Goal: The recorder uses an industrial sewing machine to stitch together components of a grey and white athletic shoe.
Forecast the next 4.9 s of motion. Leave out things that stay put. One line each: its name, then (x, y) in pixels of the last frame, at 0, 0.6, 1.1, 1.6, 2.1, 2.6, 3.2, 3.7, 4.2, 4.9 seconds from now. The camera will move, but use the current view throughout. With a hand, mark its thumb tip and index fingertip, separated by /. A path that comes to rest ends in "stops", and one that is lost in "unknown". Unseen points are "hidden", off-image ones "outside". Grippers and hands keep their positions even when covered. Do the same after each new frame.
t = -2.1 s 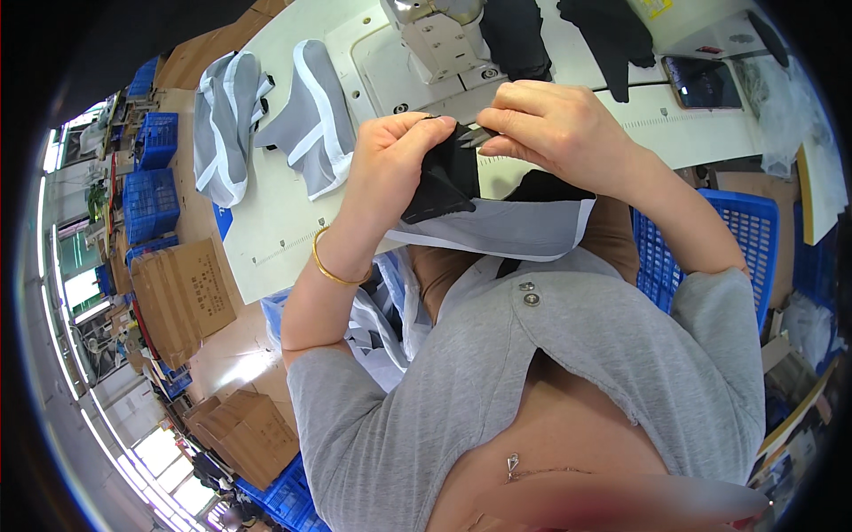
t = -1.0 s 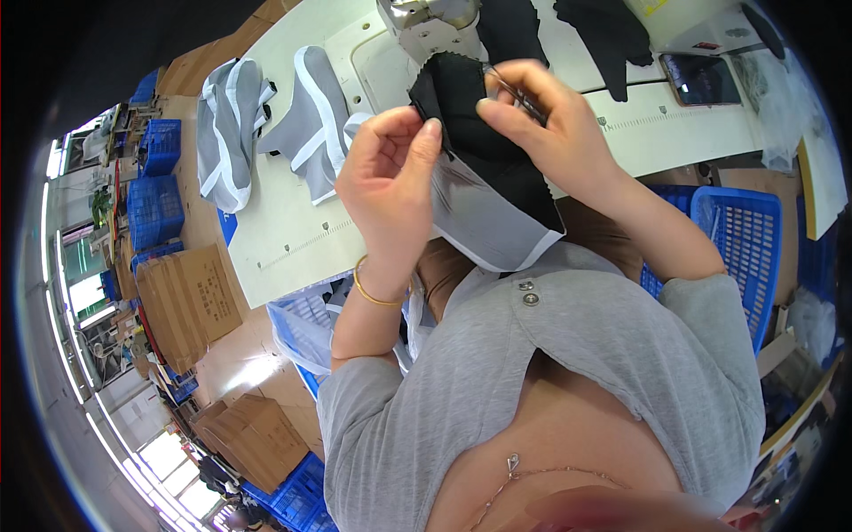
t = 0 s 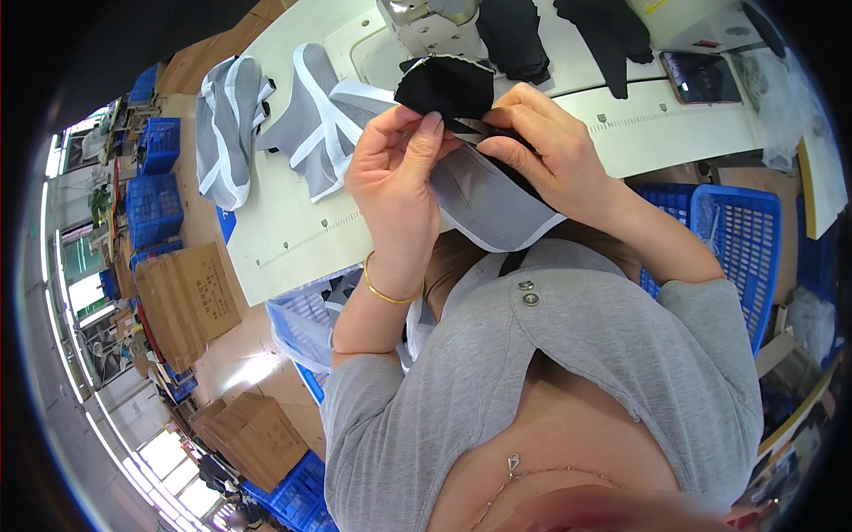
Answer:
metal thread snips: (487, 132) (540, 149) (531, 153) (475, 177) (438, 156) (488, 128) (481, 116) (551, 133) (609, 34) (505, 96)
grey and white shoe upper with black lining: (473, 170) (305, 324) (375, 310) (365, 315) stops
grey and white shoe upper with black lining: (310, 125) (310, 125) (310, 125) (308, 131) (379, 221) (370, 207) (456, 200) (511, 215) (496, 176) (485, 181)
left hand: (428, 121)/(418, 107) (262, 346)/(269, 339) (403, 298)/(396, 287) (279, 137)/(264, 137) (399, 173)/(372, 132) (383, 144)/(367, 143) (366, 144)/(366, 144) (440, 147)/(433, 165) (404, 121)/(411, 137) (398, 128)/(432, 120)
right hand: (480, 153)/(490, 125) (546, 141)/(521, 128) (504, 161)/(503, 138) (446, 179)/(440, 173) (408, 178)/(388, 125) (444, 152)/(449, 123) (445, 151)/(447, 147) (516, 149)/(507, 149) (606, 36)/(611, 28) (479, 121)/(486, 129)

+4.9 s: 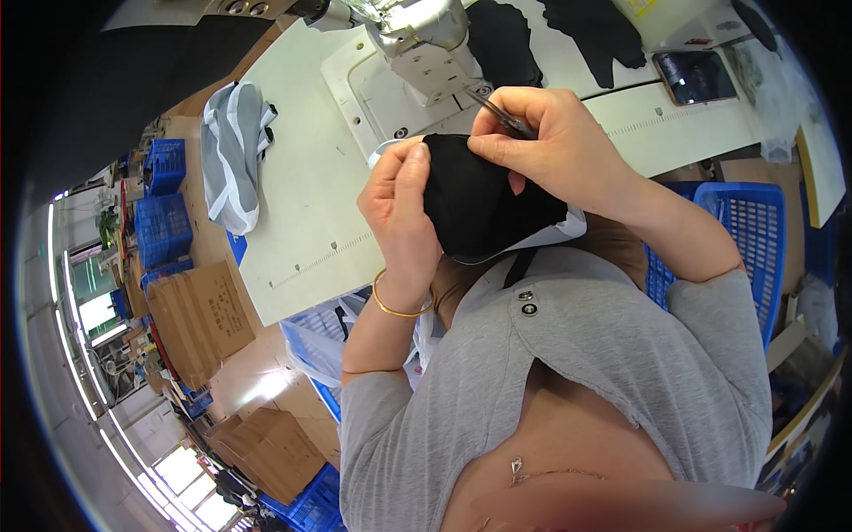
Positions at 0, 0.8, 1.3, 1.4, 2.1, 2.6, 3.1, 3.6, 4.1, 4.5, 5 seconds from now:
metal thread snips: (503, 116) (496, 124) (511, 118) (505, 109) (473, 39) (456, 55) (477, 56) (501, 94) (489, 59) (466, 30) (480, 30)
grey and white shoe upper with black lining: (486, 206) (482, 202) (449, 184) (430, 181) (391, 132) (372, 130) (423, 142) (430, 144) (424, 122) (414, 104) (382, 95)
left hand: (402, 151)/(434, 141) (417, 149)/(422, 140) (406, 113)/(409, 108) (393, 91)/(394, 84) (361, 31)/(354, 20) (352, 27)/(344, 10) (398, 113)/(407, 69) (392, 114)/(406, 72) (386, 90)/(394, 49) (375, 76)/(374, 41) (307, 87)/(307, 72)
right hand: (479, 143)/(487, 149) (487, 157)/(493, 141) (474, 133)/(475, 133) (465, 124)/(468, 128) (433, 59)/(436, 67) (416, 72)/(421, 75) (431, 70)/(425, 71) (457, 112)/(440, 89) (446, 81)/(431, 63) (431, 51)/(428, 57) (444, 42)/(457, 52)

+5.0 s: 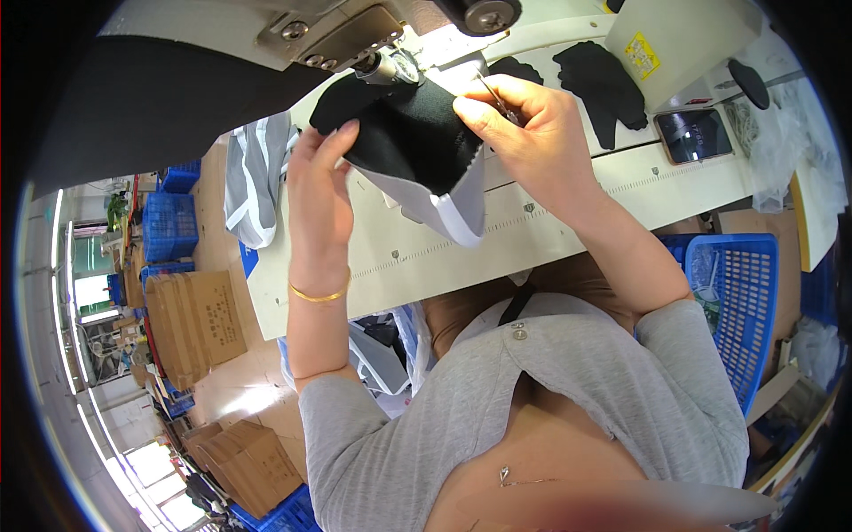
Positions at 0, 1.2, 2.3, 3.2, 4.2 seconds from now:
metal thread snips: (499, 101) hidden (538, 63) (493, 184) (519, 157)
grey and white shoe upper with black lining: (410, 153) (473, 278) (447, 212) (434, 255) (432, 248)
black fabric piece: (514, 72) (514, 72) (513, 116) (452, 253) (456, 240)
left hand: (341, 129)/(340, 114) (450, 250)/(460, 231) (440, 207)/(425, 204) (417, 207)/(436, 207) (435, 223)/(428, 213)
right hand: (467, 110)/(478, 119) (479, 224)/(476, 200) (526, 81)/(528, 63) (466, 212)/(471, 203) (486, 187)/(496, 185)

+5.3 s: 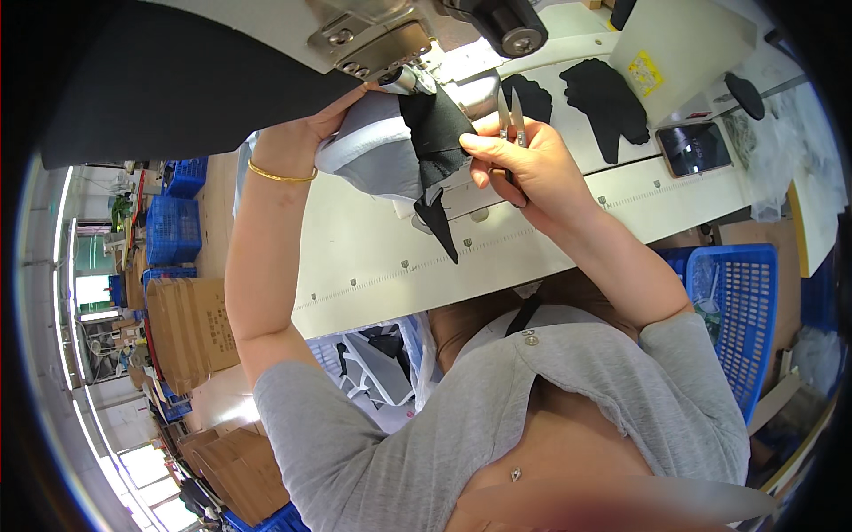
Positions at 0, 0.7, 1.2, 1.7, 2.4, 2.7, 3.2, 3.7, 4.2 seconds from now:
metal thread snips: (514, 136) (493, 129) (503, 144) (503, 135) (500, 131) (510, 137) (477, 165) (469, 189) (503, 184)
grey and white shoe upper with black lining: (379, 149) (356, 121) (354, 119) (353, 108) (352, 101) (404, 108) (358, 141) (478, 250) (474, 268)
black fabric piece: (437, 144) (399, 135) (393, 114) (388, 100) (375, 95) (415, 109) (380, 145) (460, 226) (489, 216)
left hand: (369, 77)/(374, 75) (232, 87)/(237, 78) (448, 169)/(448, 138) (431, 145)/(443, 117) (431, 134)/(431, 104) (403, 126)/(405, 104) (356, 90)/(334, 86) (442, 239)/(420, 241) (461, 232)/(451, 205)
right hand: (469, 136)/(465, 139) (447, 140)/(452, 137) (470, 169)/(448, 143) (478, 164)/(445, 124) (470, 157)/(439, 119) (477, 160)/(445, 123) (448, 183)/(413, 169) (446, 218)/(444, 198) (487, 221)/(481, 204)

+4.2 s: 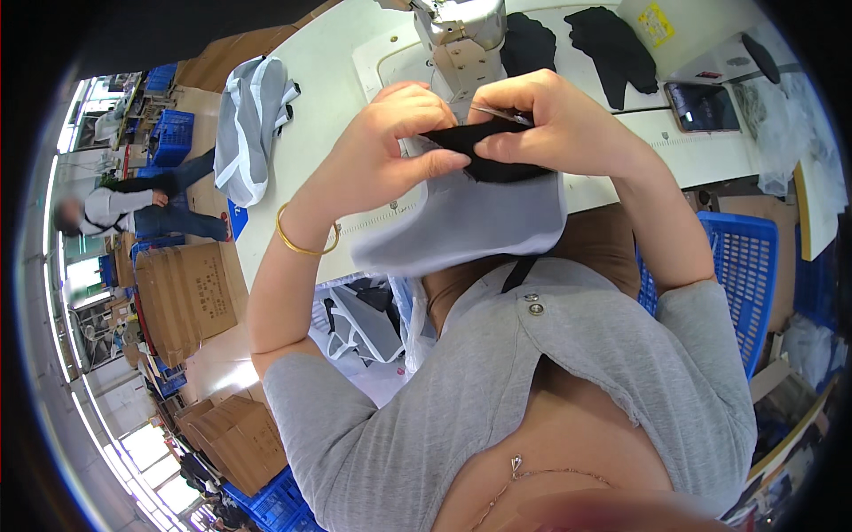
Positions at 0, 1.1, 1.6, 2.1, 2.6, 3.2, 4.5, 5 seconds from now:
metal thread snips: (506, 114) (514, 203) (523, 171) (518, 179) (535, 161) (529, 66) (515, 47) (503, 44)
grey and white shoe upper with black lining: (473, 206) (488, 215) (486, 220) (483, 220) (474, 213) (444, 146) (417, 126) (403, 114)
black fabric piece: (490, 149) (453, 198) (457, 210) (457, 210) (452, 182) (427, 87) (407, 57) (394, 41)
left hand: (458, 165)/(447, 137) (431, 145)/(443, 150) (447, 193)/(437, 187) (445, 184)/(439, 172) (435, 153)/(434, 146) (410, 40)/(415, 28) (388, 20)/(403, 1) (356, 15)/outside
right hand: (488, 153)/(481, 136) (504, 195)/(473, 184) (486, 186)/(486, 166) (493, 190)/(487, 173) (493, 171)/(500, 161) (473, 78)/(481, 87) (457, 53)/(459, 59) (454, 49)/(462, 54)

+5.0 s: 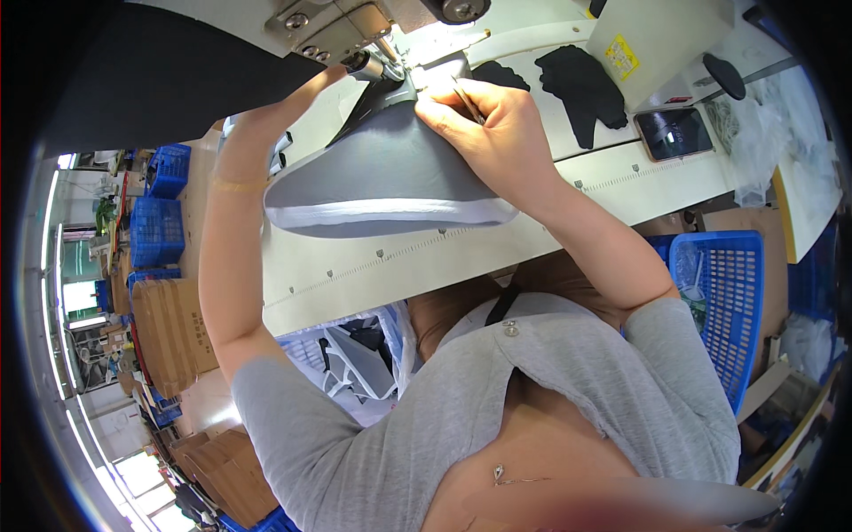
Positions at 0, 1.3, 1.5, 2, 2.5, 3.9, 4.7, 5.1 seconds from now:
metal thread snips: (469, 102) (478, 115) (481, 98) (488, 91) (490, 87) (500, 154) (500, 208) (508, 185)
grey and white shoe upper with black lining: (383, 170) (421, 177) (423, 164) (428, 159) (428, 159) (394, 178) (442, 269) (447, 255)
black fabric piece: (373, 101) hidden hidden hidden hidden (363, 122) (485, 233) (475, 190)
left hand: (339, 73)/(342, 55) (395, 119)/(401, 99) (398, 122)/(402, 98) (399, 123)/(402, 98) (398, 118)/(403, 95) (367, 195)/(351, 171) (477, 260)/(485, 244) (465, 214)/(467, 213)
right hand: (424, 111)/(432, 114) (431, 122)/(455, 134) (435, 111)/(452, 124) (441, 103)/(458, 115) (444, 101)/(454, 108) (444, 200)/(427, 145) (489, 226)/(475, 211) (478, 207)/(480, 206)

